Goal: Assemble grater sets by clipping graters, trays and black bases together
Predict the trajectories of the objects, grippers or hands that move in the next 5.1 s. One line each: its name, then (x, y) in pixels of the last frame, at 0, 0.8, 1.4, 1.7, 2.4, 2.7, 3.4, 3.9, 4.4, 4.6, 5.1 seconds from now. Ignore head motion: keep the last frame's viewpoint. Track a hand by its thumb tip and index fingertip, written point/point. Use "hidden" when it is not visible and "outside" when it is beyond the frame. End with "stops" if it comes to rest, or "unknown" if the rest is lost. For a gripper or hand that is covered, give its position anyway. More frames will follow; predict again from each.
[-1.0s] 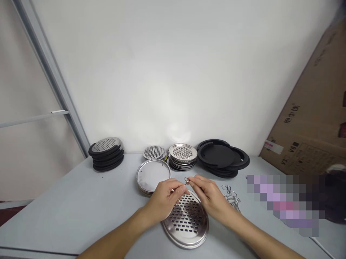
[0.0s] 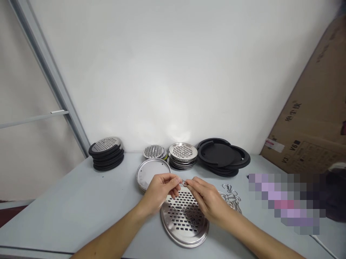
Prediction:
black round plastic base: (220, 153) (220, 153) (220, 153) (220, 153) (220, 153) (220, 153) (219, 153) (220, 152) (193, 157) (185, 164) (185, 187)
left hand: (182, 178)/(183, 185) (183, 186)/(181, 191) (185, 186)/(185, 190) (185, 186)/(184, 190) (186, 186)/(186, 190) (186, 193)/(189, 192) (191, 207)/(195, 195) (192, 209)/(195, 198) (180, 176)/(177, 167) (172, 166)/(174, 165) (166, 173)/(166, 180)
right hand: (190, 188)/(184, 191) (185, 190)/(187, 195) (186, 191)/(180, 189) (186, 191)/(184, 194) (189, 192)/(181, 186) (200, 177)/(201, 179) (213, 158)/(206, 166) (213, 158)/(208, 165) (201, 168)/(197, 183) (194, 175)/(194, 193) (210, 211)/(211, 209)

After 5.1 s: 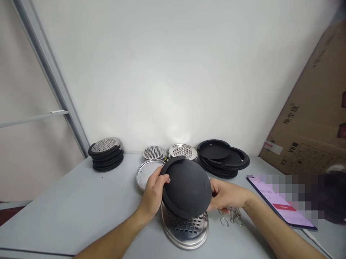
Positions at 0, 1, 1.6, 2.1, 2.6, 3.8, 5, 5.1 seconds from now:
perforated steel grater with tray: (185, 221) (187, 222) (216, 165) (198, 189) (195, 193) (187, 198) (182, 202) (182, 202)
black round plastic base: (185, 188) (175, 201) (173, 174) (180, 193) (179, 195) (178, 200) (177, 203) (177, 203)
left hand: (166, 174)/(166, 181) (157, 189)/(157, 186) (160, 172)/(162, 170) (165, 183)/(167, 180) (172, 192)/(169, 180) (173, 192)/(168, 176) stops
right hand: (209, 212)/(211, 210) (194, 203)/(200, 206) (230, 167)/(223, 169) (212, 175)/(207, 168) (203, 181)/(201, 171) (205, 183)/(210, 201) (202, 193)/(206, 207) (201, 193)/(206, 207)

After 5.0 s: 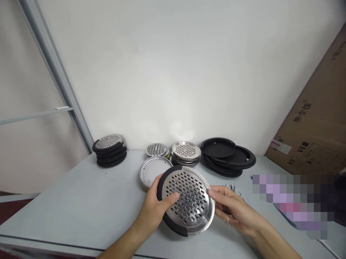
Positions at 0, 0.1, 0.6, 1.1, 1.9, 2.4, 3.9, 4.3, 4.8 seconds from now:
perforated steel grater with tray: (187, 200) (187, 200) (187, 200) (187, 200) (198, 209) hidden hidden hidden hidden
black round plastic base: (182, 201) (182, 201) (182, 201) (183, 201) (189, 211) (194, 222) (187, 227) stops
left hand: (177, 191)/(172, 174) (177, 191)/(172, 174) (178, 192)/(173, 174) (178, 190)/(175, 176) (166, 193)/(180, 177) (186, 195)/(196, 180) (199, 203)/(201, 198) (191, 195)/(195, 196) (195, 201)/(197, 202)
right hand: (207, 191)/(211, 205) (207, 191)/(211, 205) (206, 191)/(207, 205) (205, 189)/(212, 205) (212, 207)/(204, 196) (210, 208)/(208, 214) (195, 166)/(181, 173) (195, 167)/(180, 173) (192, 170)/(178, 173)

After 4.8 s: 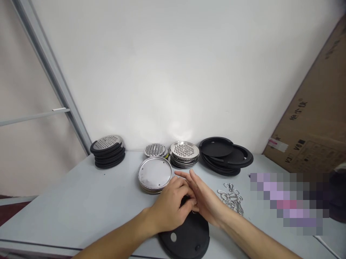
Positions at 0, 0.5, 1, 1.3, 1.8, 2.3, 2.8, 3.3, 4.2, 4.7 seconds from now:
small metal hook clip: (194, 209) (188, 199) (188, 184) (187, 182) (187, 186) (186, 188) (189, 190) (189, 192) stops
left hand: (192, 201)/(194, 202) (187, 185)/(187, 190) (196, 204)/(197, 211) (187, 183)/(193, 182) (182, 187)/(190, 184) (182, 188)/(188, 185) (185, 191)/(191, 192) (184, 192)/(189, 193) (184, 193)/(189, 194) (185, 195)/(189, 199)
right hand: (189, 169)/(176, 173) (188, 191)/(183, 181) (188, 178)/(188, 177) (188, 179)/(189, 180) (189, 187)/(186, 177) (190, 190)/(183, 184) (195, 191)/(191, 195) (195, 196)/(190, 199) (196, 198)/(192, 204) (195, 199)/(194, 206)

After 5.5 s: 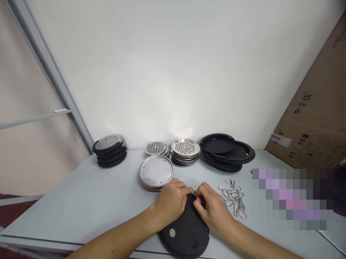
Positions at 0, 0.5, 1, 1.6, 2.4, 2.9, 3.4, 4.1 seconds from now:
perforated steel grater with tray: hidden hidden hidden hidden hidden hidden (186, 207) (191, 191)
black round plastic base: (184, 224) (183, 222) (183, 223) (182, 216) (191, 215) (191, 218) (177, 214) (189, 197)
small metal hook clip: (194, 193) (193, 190) (193, 186) (186, 177) (188, 178) (187, 177) (178, 173) hidden
left hand: (186, 193)/(195, 192) (184, 192)/(195, 191) (184, 190)/(194, 189) (189, 182)/(193, 184) (193, 197)/(196, 180) (189, 187)/(195, 178) (179, 175)/(185, 180) (182, 176)/(192, 190)
right hand: (199, 197)/(199, 202) (201, 193)/(194, 192) (195, 183)/(195, 178) (185, 170)/(184, 168) (189, 168)/(186, 168) (190, 163)/(186, 165) (191, 175)/(182, 161) (192, 160)/(189, 170)

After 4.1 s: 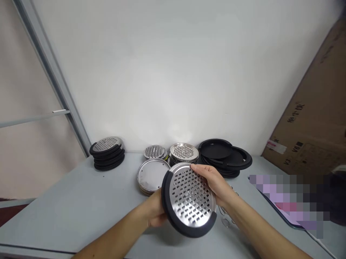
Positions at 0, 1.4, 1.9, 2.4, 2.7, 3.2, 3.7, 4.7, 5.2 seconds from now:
perforated steel grater with tray: (190, 196) hidden (121, 169) (121, 173) (122, 173) (117, 175) stops
black round plastic base: (189, 202) hidden (119, 174) (120, 177) (120, 177) (116, 179) stops
plain round steel tray: (154, 175) (154, 175) (154, 175) (154, 175) (154, 175) (154, 175) (155, 174) (158, 168) (188, 193)
right hand: (191, 165)/(188, 175) (187, 166)/(182, 173) (183, 170)/(180, 177) (181, 174)/(178, 180) (181, 175)/(178, 180) (180, 176)/(179, 181) (176, 181)/(178, 188) (182, 169)/(180, 176) (189, 166)/(187, 169)

